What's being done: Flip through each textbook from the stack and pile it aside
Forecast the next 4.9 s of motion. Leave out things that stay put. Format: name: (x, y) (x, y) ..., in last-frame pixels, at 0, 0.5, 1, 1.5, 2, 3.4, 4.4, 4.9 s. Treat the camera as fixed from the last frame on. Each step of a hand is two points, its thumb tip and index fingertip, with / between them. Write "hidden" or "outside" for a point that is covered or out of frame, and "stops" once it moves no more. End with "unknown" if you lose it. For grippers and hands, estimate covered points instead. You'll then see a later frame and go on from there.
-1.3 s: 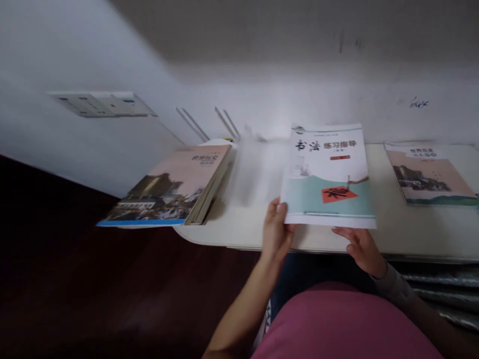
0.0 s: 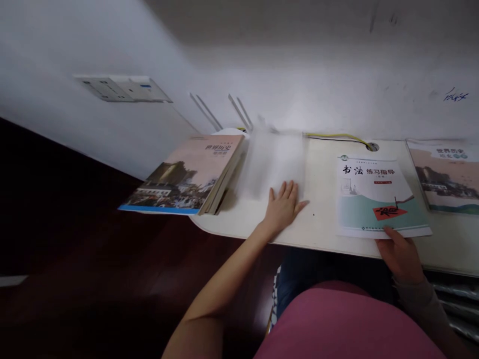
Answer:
white and green calligraphy textbook: (379, 197) (380, 197) (378, 197) (325, 167) (302, 193) (299, 191) (308, 184) (314, 184)
clear plastic book cover: (275, 170) (281, 175) (281, 175) (280, 178) (273, 173) (273, 180) hidden hidden
left hand: (305, 202)/(299, 184) (320, 211)/(318, 190) (298, 201)/(291, 185) (279, 200)/(282, 188) (278, 207)/(283, 193) (250, 198)/(243, 179) (310, 199)/(287, 175) (361, 226)/(359, 194)
right hand: (379, 237)/(379, 229) (379, 236)/(378, 228) (380, 238)/(379, 231) (333, 210)/(333, 177) (284, 220)/(278, 206) (307, 216)/(300, 219) (321, 211)/(326, 217) (352, 223)/(353, 212)

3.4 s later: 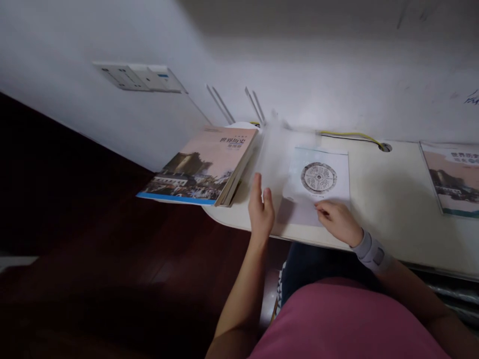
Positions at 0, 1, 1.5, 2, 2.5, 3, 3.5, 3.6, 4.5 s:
white and green calligraphy textbook: (313, 187) (325, 180) (325, 182) (334, 189) (339, 187) (340, 187) (341, 190) stops
clear plastic book cover: (288, 175) hidden hidden hidden hidden hidden hidden hidden (392, 199)
left hand: (266, 191)/(259, 173) (325, 195)/(306, 170) (375, 225)/(373, 193) (390, 233)/(380, 209) (394, 230)/(391, 210) (398, 230)/(396, 211) (401, 233)/(398, 213) (401, 233)/(398, 213) (388, 204)/(387, 199)
right hand: (320, 212)/(313, 215) (337, 208)/(341, 214) (364, 222)/(365, 211) (393, 236)/(394, 214) (397, 233)/(398, 213) (396, 236)/(400, 211) (404, 232)/(405, 211) (408, 230)/(407, 212) (405, 230)/(398, 215)

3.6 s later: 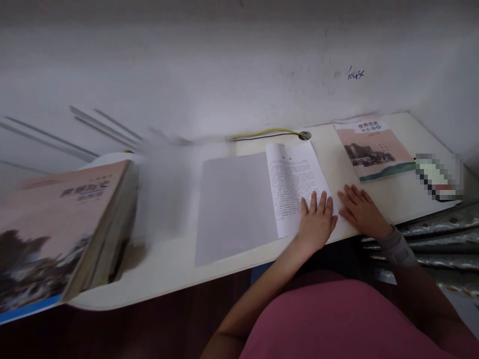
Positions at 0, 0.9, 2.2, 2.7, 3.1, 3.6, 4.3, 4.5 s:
clear plastic book cover: hidden (322, 187) (322, 186) (326, 186) (331, 184) (332, 184) (336, 181) (336, 182)
left hand: (336, 217)/(331, 198) (319, 193)/(320, 188) (311, 153)/(311, 148) (319, 222)/(314, 199) unknown

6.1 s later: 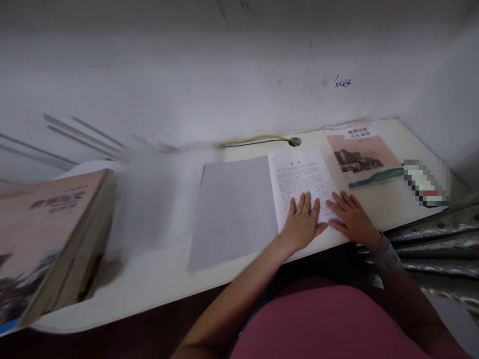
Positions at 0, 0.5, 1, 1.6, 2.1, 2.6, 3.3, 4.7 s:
left hand: (325, 224)/(317, 200) (329, 223)/(317, 197) (321, 222)/(313, 197) (327, 221)/(317, 198) (329, 220)/(320, 196) (236, 218)/(216, 205) (212, 233)/(201, 212) (217, 233)/(202, 213)
right hand: (330, 222)/(326, 203) (330, 221)/(326, 203) (330, 222)/(325, 205) (330, 221)/(323, 207) (329, 222)/(324, 207) (329, 224)/(324, 210) (281, 239)/(281, 212) (288, 236)/(288, 210)

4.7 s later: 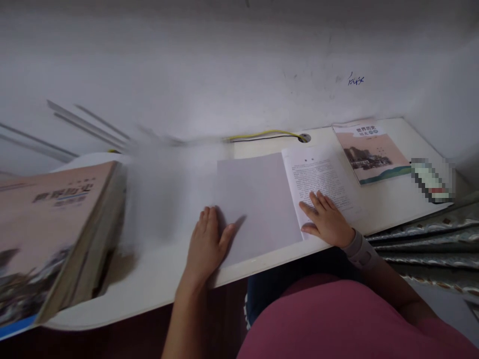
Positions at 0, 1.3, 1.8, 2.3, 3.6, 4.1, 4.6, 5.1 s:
white and green calligraphy textbook: (289, 198) (292, 198) (292, 196) (293, 196) (330, 184) (329, 185) (324, 188) (321, 186)
left hand: (232, 227)/(215, 207) (232, 226)/(215, 209) (226, 224)/(218, 208) (218, 222)/(218, 214) (349, 179)/(346, 179) (308, 210)/(291, 193) (309, 212)/(293, 192) (318, 210)/(310, 194)
right hand: (302, 230)/(301, 205) (304, 227)/(302, 204) (308, 217)/(310, 204) (292, 232)/(290, 211) (350, 169)/(341, 170) (350, 180)/(343, 170) (352, 191)/(352, 183) (349, 198)/(337, 183)

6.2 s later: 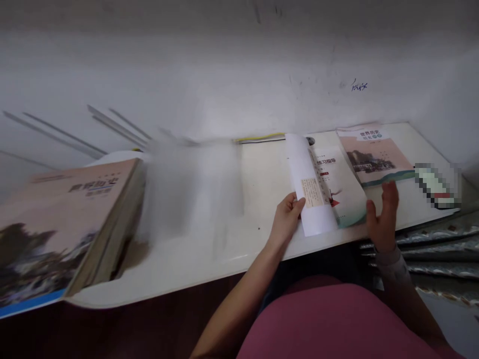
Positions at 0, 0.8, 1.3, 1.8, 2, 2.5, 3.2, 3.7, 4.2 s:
white and green calligraphy textbook: (326, 185) (315, 191) (313, 191) (314, 190) (314, 191) (309, 193) stops
clear plastic book cover: (256, 194) (256, 199) (249, 201) (252, 201) (251, 203) (246, 205) (242, 208) stops
left hand: (306, 198)/(307, 196) (256, 219)/(252, 204) (255, 221)/(255, 205) (256, 220)/(256, 206) (250, 218)/(251, 205) (254, 234)/(252, 213) (267, 238)/(268, 222) (269, 234)/(265, 218) (260, 234)/(256, 218)
right hand: (365, 205)/(377, 182) (274, 228)/(267, 209) (270, 230)/(267, 209) (269, 230)/(267, 208) (269, 230)/(267, 208) (264, 236)/(264, 214) (268, 192)/(263, 182) (262, 191)/(255, 176) (266, 220)/(261, 201)

